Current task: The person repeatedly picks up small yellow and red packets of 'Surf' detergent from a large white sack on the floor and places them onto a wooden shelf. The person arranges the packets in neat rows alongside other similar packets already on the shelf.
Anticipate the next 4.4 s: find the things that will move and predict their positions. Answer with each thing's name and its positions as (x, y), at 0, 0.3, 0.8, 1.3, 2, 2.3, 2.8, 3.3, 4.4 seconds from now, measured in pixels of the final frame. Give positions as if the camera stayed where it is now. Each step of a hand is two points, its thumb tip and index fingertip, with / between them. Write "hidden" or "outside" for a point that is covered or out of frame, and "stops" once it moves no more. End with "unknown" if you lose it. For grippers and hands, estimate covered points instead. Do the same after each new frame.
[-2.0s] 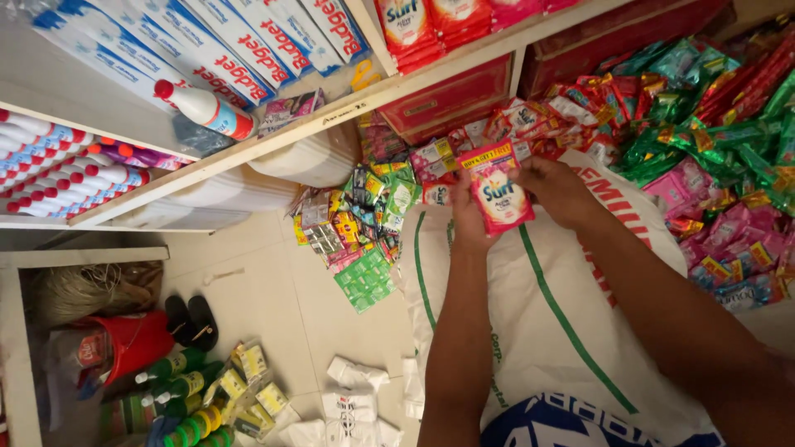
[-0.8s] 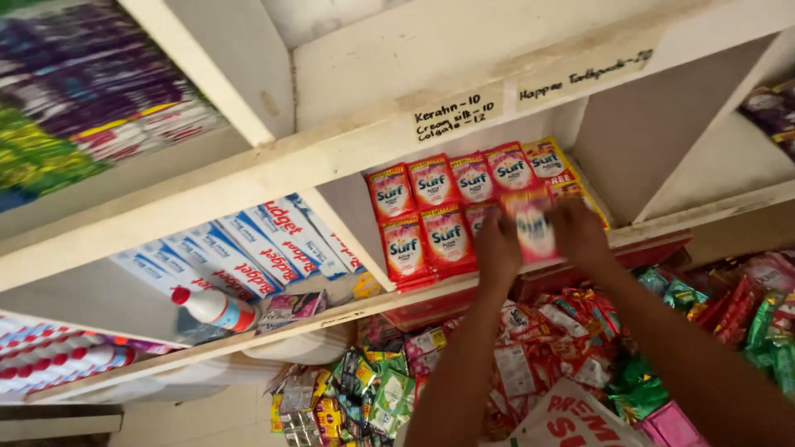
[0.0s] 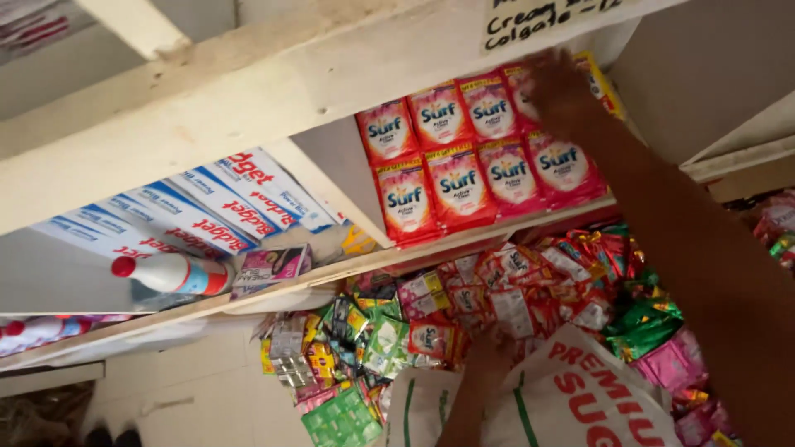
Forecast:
pink Surf detergent packet: (529, 92) (530, 123) stops
red Surf detergent packet: hidden hidden hidden hidden hidden hidden (563, 271) (576, 311) (517, 376)
left hand: (510, 341)/(514, 339) (510, 342)/(515, 329) (518, 385)/(518, 368) (512, 370)/(512, 360) (531, 327)/(537, 325) (526, 318)/(527, 315) (536, 334)/(536, 331) (551, 301)/(555, 300) (494, 383)/(488, 372)
right hand: (529, 100)/(528, 82) (571, 254)/(566, 259) (509, 380)/(515, 376) (504, 385)/(505, 376) (573, 324)/(569, 321) (590, 311)/(597, 301) (574, 291)/(572, 281) (604, 312)/(597, 306) (566, 341)/(540, 343)

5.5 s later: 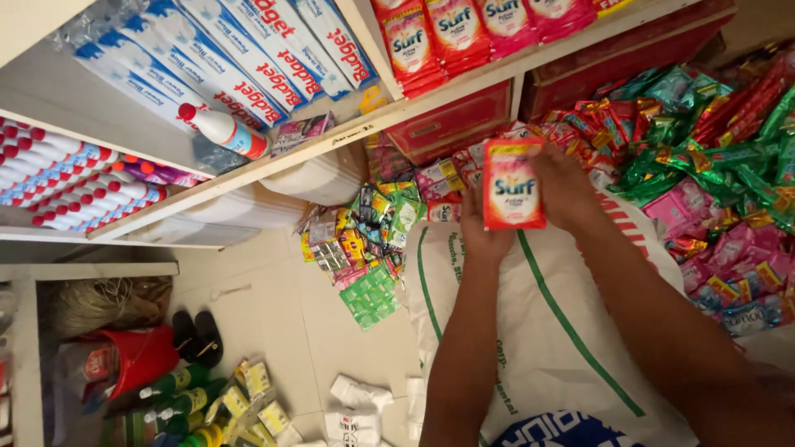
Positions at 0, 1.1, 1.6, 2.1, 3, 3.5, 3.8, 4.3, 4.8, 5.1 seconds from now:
red Surf detergent packet: (513, 185) (513, 206) (515, 195) (476, 144) (412, 33) (416, 38) (426, 37) stops
left hand: (463, 187)/(485, 185) (464, 187)/(508, 171) (477, 190)/(504, 176) (462, 174)/(471, 177) (473, 142)/(487, 145) (489, 164)/(493, 168) (493, 165)/(496, 168) (501, 166)/(504, 170) (494, 168)/(496, 172) (484, 168)/(487, 168)
right hand: (536, 156)/(531, 146) (536, 160)/(536, 162) (523, 155)/(521, 154) (483, 104)/(477, 114) (401, 34)/(390, 5) (407, 41)/(398, 3) (492, 140)/(494, 142) (511, 181)/(506, 182) (506, 180)/(500, 184) (521, 153)/(514, 152)

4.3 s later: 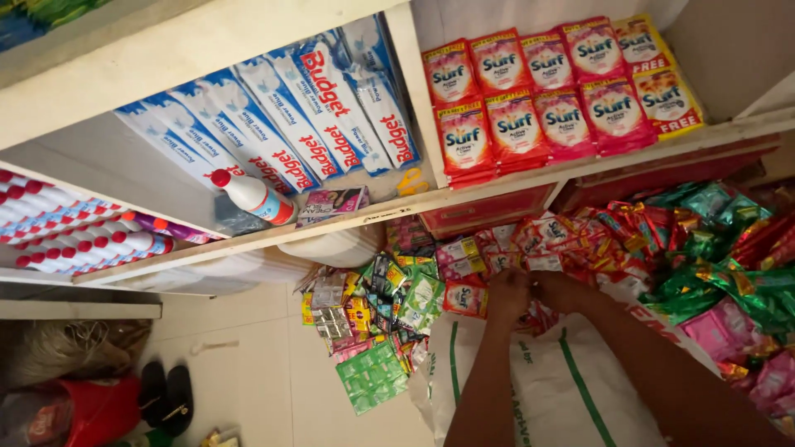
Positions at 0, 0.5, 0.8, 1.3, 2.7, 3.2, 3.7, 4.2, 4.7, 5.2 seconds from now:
red Surf detergent packet: hidden hidden hidden hidden (576, 262) (582, 252) (566, 249) (621, 272) (578, 330) (562, 340)
left hand: (525, 273)/(527, 276) (517, 273)/(517, 275) (506, 271)/(508, 271) (527, 269)/(525, 265) (549, 264)/(543, 264) (570, 269)/(561, 272) (536, 243)/(538, 240) (618, 238)/(617, 237) (549, 316)/(556, 335) (526, 306)/(534, 334)
right hand: (531, 285)/(524, 283) (525, 283)/(518, 284) (545, 262)/(538, 258) (571, 276)/(567, 271) (585, 258)/(587, 265) (591, 244)/(583, 252) (594, 240)/(584, 236) (647, 253)/(632, 259) (593, 308)/(595, 310) (577, 306)/(578, 330)

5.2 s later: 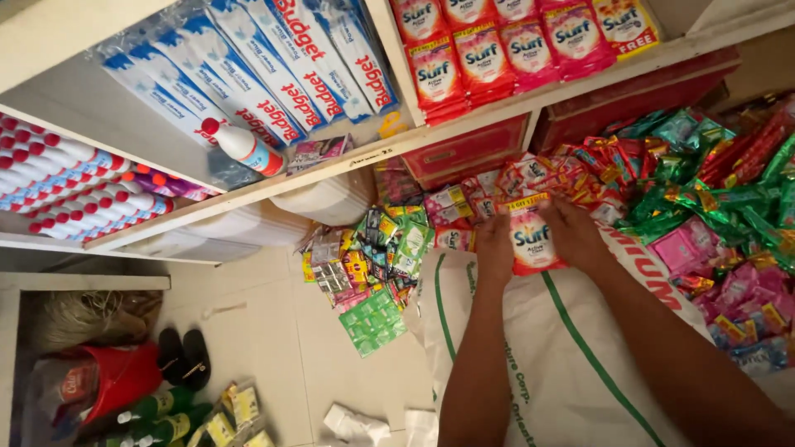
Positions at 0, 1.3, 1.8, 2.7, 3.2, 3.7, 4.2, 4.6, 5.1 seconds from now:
red Surf detergent packet: (533, 235) (510, 240) (514, 239) (521, 193) (485, 70) (474, 41) (476, 54) (476, 62) (476, 62)
left hand: (500, 210)/(510, 234) (489, 228)/(509, 211) (486, 222)/(518, 215) (514, 219)/(511, 206) (484, 89)/(492, 110) (520, 161)/(523, 174) (513, 186)/(518, 186) (509, 185)/(514, 196) (512, 227)/(509, 229)
right hand: (543, 203)/(546, 225) (516, 228)/(521, 189) (512, 224)/(514, 187) (521, 163)/(521, 163) (487, 15)/(490, 30) (454, 40)/(451, 10) (461, 48)/(451, 18) (527, 148)/(522, 144) (543, 239)/(535, 233)

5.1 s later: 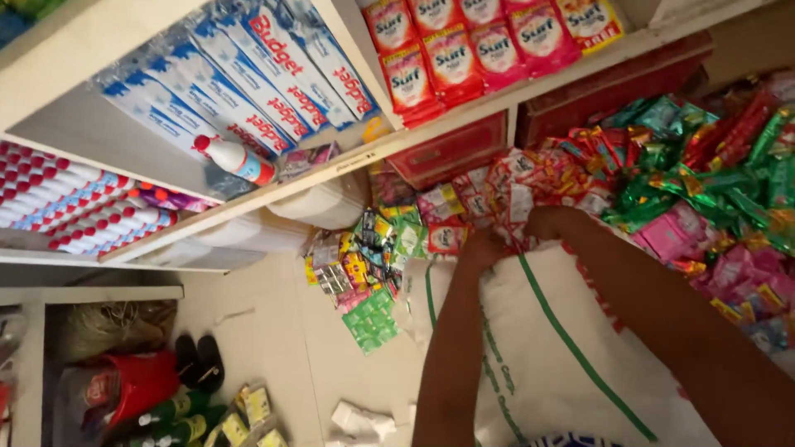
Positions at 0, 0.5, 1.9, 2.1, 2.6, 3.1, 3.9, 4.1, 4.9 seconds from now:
pink Surf detergent packet: hidden hidden hidden (577, 142) (573, 176) (497, 201) (492, 239) (488, 240) (503, 237)
left hand: (506, 235)/(503, 236) (509, 233)/(508, 229) (546, 219)/(547, 219) (542, 225)/(541, 224) (540, 207)/(537, 211) (469, 197)/(498, 184) (457, 221)/(477, 221) (447, 222)/(474, 225) (477, 220)/(492, 226)
right hand: (541, 243)/(533, 237) (520, 229)/(534, 235) (565, 173)/(566, 167) (566, 163)/(566, 156) (583, 174)/(586, 172) (516, 185)/(498, 174) (499, 228)/(506, 240) (496, 230)/(506, 245) (516, 204)/(526, 231)

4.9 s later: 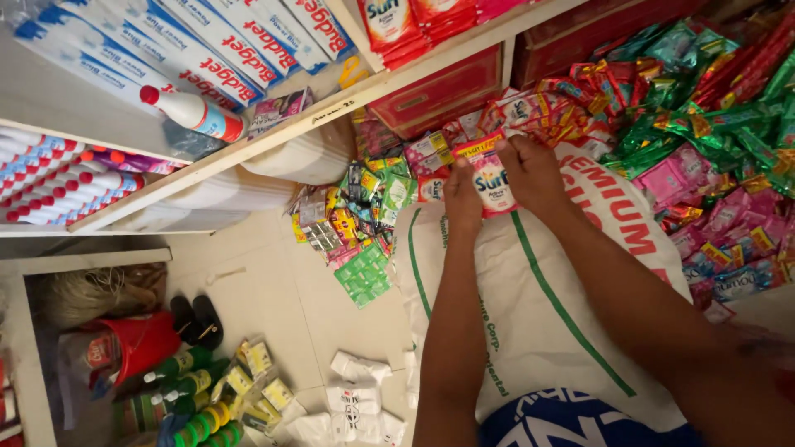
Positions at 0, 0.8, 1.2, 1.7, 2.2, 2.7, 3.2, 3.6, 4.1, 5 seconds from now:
pink Surf detergent packet: (488, 176) (486, 177) (472, 176) (466, 183) (488, 178) (520, 145) (544, 95) (556, 49) outside outside
left hand: (461, 159)/(477, 165) (446, 167)/(475, 153) (454, 178)/(481, 152) (456, 186)/(467, 143) (451, 167)/(489, 152) (512, 170)/(511, 160) (539, 122)/(545, 124) (553, 78)/(555, 96) (555, 57)/(561, 70) (507, 98)/(513, 97)
right hand: (502, 140)/(511, 170) (507, 136)/(512, 155) (465, 182)/(466, 143) (460, 191)/(456, 147) (515, 136)/(510, 120) (547, 95)/(547, 106) (564, 39)/(559, 65) outside/(573, 26) outside (527, 86)/(514, 76)

